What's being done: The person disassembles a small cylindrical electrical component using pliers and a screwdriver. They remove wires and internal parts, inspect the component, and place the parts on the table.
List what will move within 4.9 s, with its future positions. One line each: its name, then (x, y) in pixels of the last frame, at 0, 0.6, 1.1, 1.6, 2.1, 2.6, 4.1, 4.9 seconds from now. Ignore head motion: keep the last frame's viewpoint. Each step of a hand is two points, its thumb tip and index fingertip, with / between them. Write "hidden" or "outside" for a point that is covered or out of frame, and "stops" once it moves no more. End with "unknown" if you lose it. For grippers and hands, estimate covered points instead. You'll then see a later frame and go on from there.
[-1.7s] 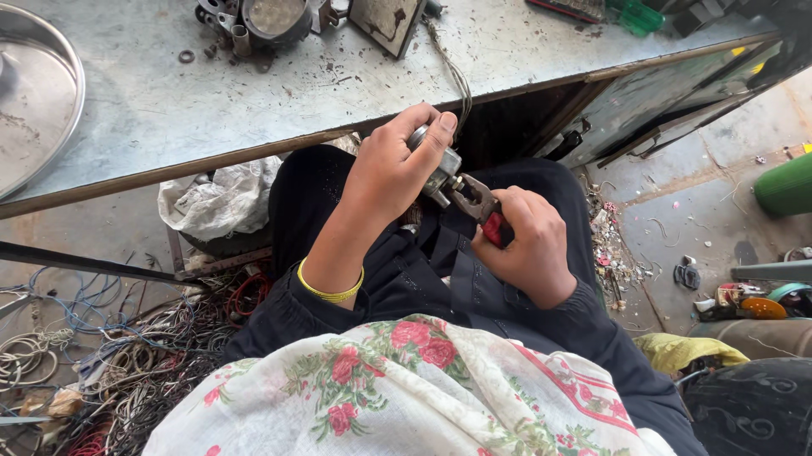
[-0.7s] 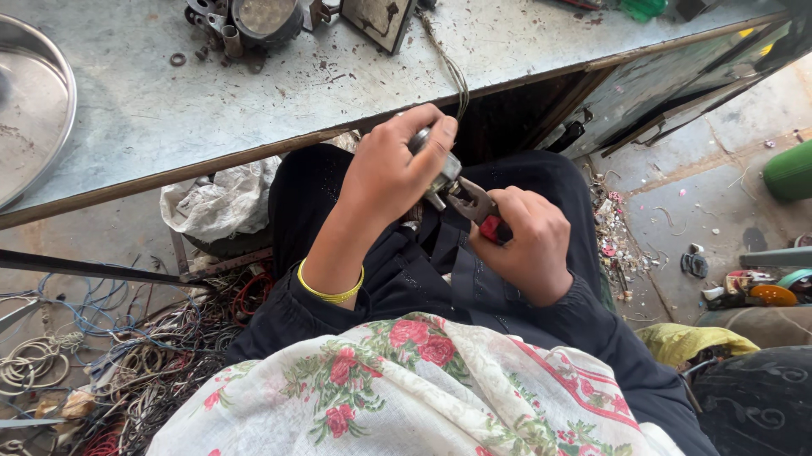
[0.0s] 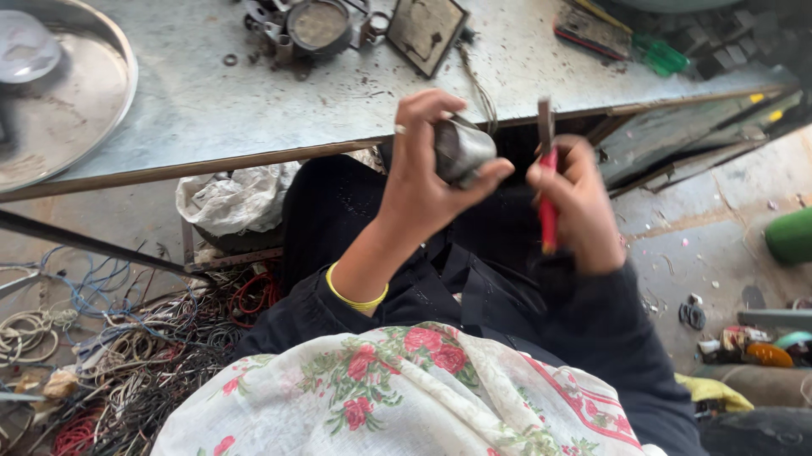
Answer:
cylindrical metal gauge: (462, 148) (492, 154) (510, 175) (513, 202) (523, 213) (502, 217) (479, 238) (507, 245)
red-handled pliers: (547, 171) (618, 76) stops
left hand: (506, 166)/(459, 109) (518, 173)/(503, 119) (522, 196)/(511, 115) (507, 207)/(505, 148) (515, 224)/(517, 175) (481, 186)/(497, 177) (496, 238)/(495, 205) (501, 233)/(520, 209)
right hand: (534, 173)/(547, 151) (519, 104)/(511, 98) (538, 175)/(520, 171) (529, 223)/(550, 208) (503, 248)/(532, 186) (488, 258)/(522, 202) (510, 243)/(513, 222) (539, 231)/(546, 217)

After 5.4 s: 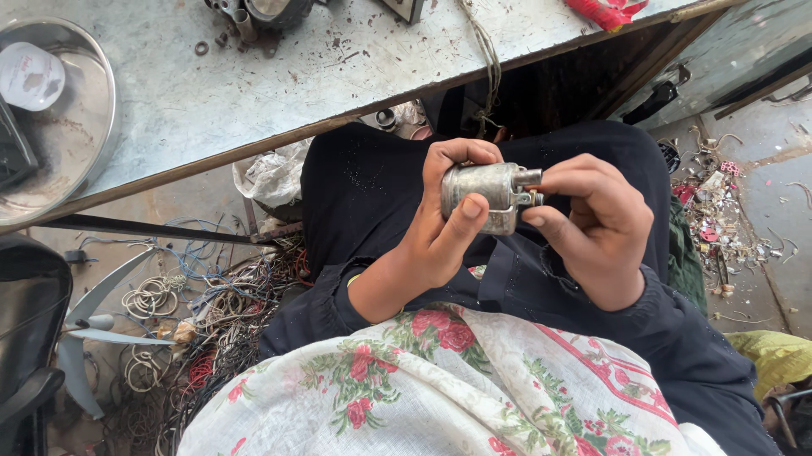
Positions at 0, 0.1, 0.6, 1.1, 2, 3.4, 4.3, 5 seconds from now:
cylindrical metal gauge: (485, 196) (482, 199) (481, 199) (482, 196) (487, 212) (500, 206) (499, 188) (501, 198)
left hand: (474, 200)/(482, 159) (472, 204)/(480, 163) (471, 199)/(480, 163) (485, 213)/(480, 164) (427, 176)/(483, 168) (490, 227)/(502, 158) (513, 245)/(489, 142) (530, 243)/(509, 140)
right hand: (523, 213)/(540, 184) (521, 214)/(539, 187) (519, 213)/(536, 184) (525, 210)/(540, 187) (499, 246)/(537, 214) (536, 227)/(553, 168) (536, 187)/(498, 181) (521, 224)/(526, 169)

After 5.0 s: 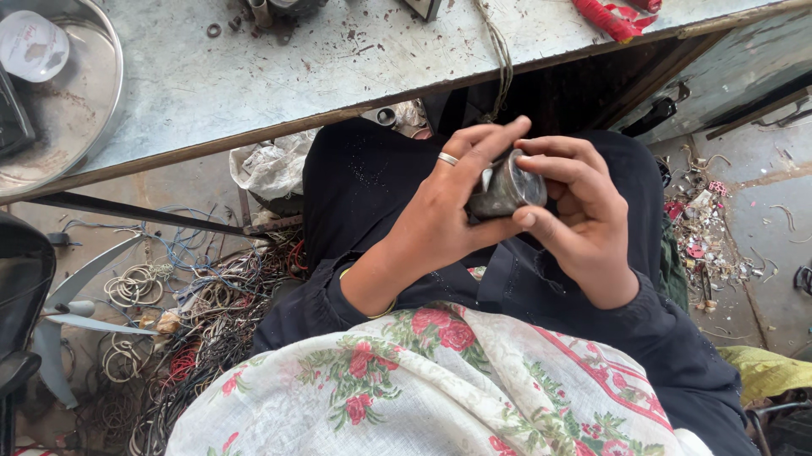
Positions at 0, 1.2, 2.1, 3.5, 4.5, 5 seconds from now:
cylindrical metal gauge: (507, 186) (498, 167) (482, 167) (463, 185) (451, 170) (468, 169)
red-handled pliers: (606, 13) (606, 13) (606, 13) outside (503, 208) (474, 218)
left hand: (533, 230)/(519, 129) (504, 183)/(494, 127) (499, 181)/(499, 141) (433, 161)/(486, 154) (392, 160)/(473, 127) (468, 155)/(484, 118)
right hand: (526, 211)/(531, 160) (512, 199)/(519, 133) (510, 185)/(516, 152) outside (518, 231)/(529, 174) (492, 269)/(506, 179)

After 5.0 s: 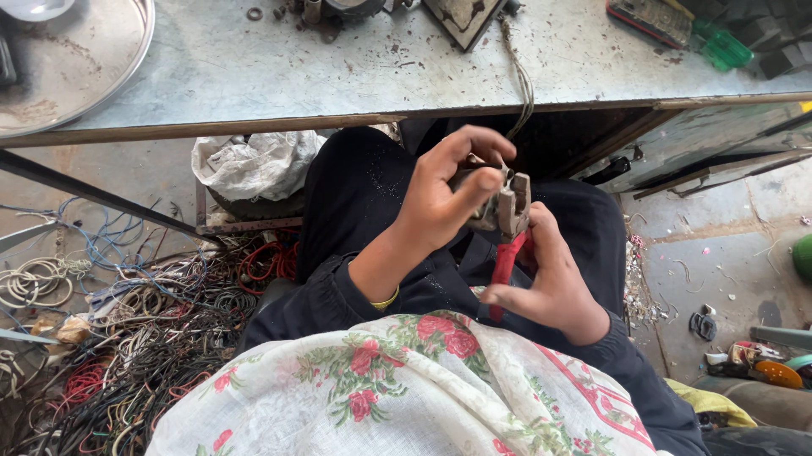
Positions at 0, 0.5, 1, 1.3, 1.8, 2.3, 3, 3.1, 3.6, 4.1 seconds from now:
cylindrical metal gauge: (485, 198) (504, 166) (475, 167) (469, 171) (460, 176) (408, 173) (413, 171) (409, 171) (465, 190) (453, 190)
red-handled pliers: (509, 244) (554, 228) (525, 228) (509, 231) (497, 244) (484, 236) (483, 234) (483, 234) (511, 250) (501, 250)
left hand: (496, 183)/(502, 152) (505, 182)/(507, 136) (448, 149)/(468, 128) (443, 161)/(463, 141) (451, 183)/(451, 139) (399, 172)/(397, 141) (399, 158)/(401, 145) (400, 161)/(402, 147) (443, 179)/(458, 156) (424, 180)/(446, 159)
right hand: (486, 298)/(506, 213) (562, 248)/(536, 204) (519, 260)/(518, 202) (490, 271)/(503, 210) (475, 290)/(484, 219) (456, 292)/(442, 219) (441, 276)/(447, 230) (439, 275)/(446, 230) (475, 290)/(488, 238) (463, 284)/(481, 230)

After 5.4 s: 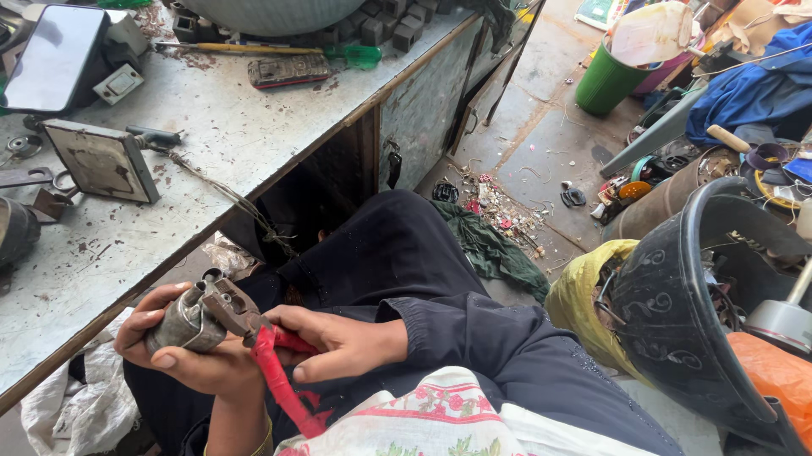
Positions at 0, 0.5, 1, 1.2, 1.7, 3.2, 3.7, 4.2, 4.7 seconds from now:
cylindrical metal gauge: (188, 324) (188, 320) (198, 312) (203, 310) (200, 309) (250, 292) (242, 301) (317, 288) (312, 294)
red-handled pliers: (261, 341) (267, 339) (275, 334) (279, 327) (281, 327) (326, 311) (330, 314) (385, 300) (395, 307)
left hand: (152, 359)/(165, 319) (154, 357)/(164, 314) (172, 340)/(173, 308) (173, 337)/(180, 303) (146, 299)/(196, 284) (205, 267)/(246, 263) (204, 271)/(242, 275) (294, 254)/(312, 265) (297, 263)/(309, 267)
right hand: (293, 380)/(251, 330) (289, 385)/(260, 336) (297, 375)/(262, 330) (289, 388)/(278, 340) (295, 373)/(283, 322) (334, 351)/(323, 309) (341, 352)/(331, 314) (398, 325)/(389, 293) (412, 323)/(385, 303)

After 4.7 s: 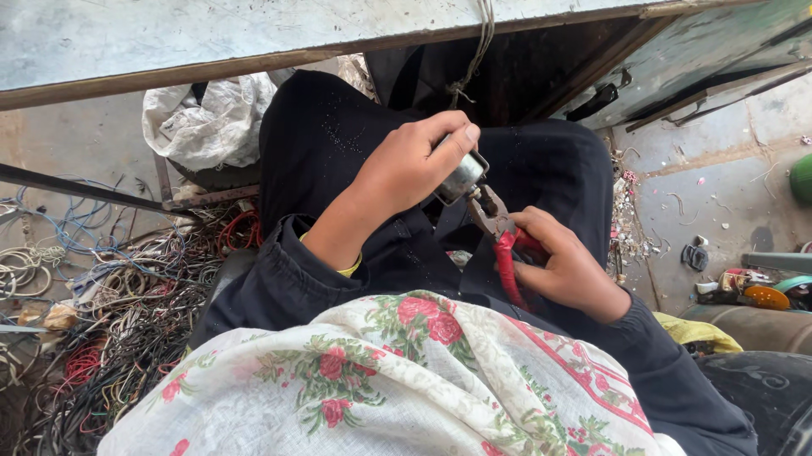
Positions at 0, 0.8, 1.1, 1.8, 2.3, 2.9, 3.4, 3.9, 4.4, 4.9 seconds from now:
cylindrical metal gauge: (459, 172) (459, 179) (435, 182) (420, 160) (416, 164) (429, 160) (449, 159) (465, 153) (468, 153) (442, 145)
red-handled pliers: (506, 238) (501, 239) (473, 240) (464, 228) (463, 225) (485, 236) (501, 241) (509, 237) (515, 216) (504, 214)
left hand: (474, 133)/(471, 145) (473, 138)/(467, 152) (444, 145)/(435, 159) (444, 189)/(433, 152) (440, 192)/(427, 160) (442, 191)/(452, 132) (454, 173)/(464, 126) (476, 133)/(485, 115) (480, 129)/(486, 119) (421, 105)/(447, 109)
right hand: (510, 263)/(500, 228) (508, 268)/(496, 227) (469, 288)/(479, 225) (453, 271)/(458, 213) (463, 263)/(462, 202) (492, 272)/(458, 237) (520, 276)/(467, 250) (508, 275)/(484, 230) (515, 244)/(522, 198) (506, 246)/(509, 198)

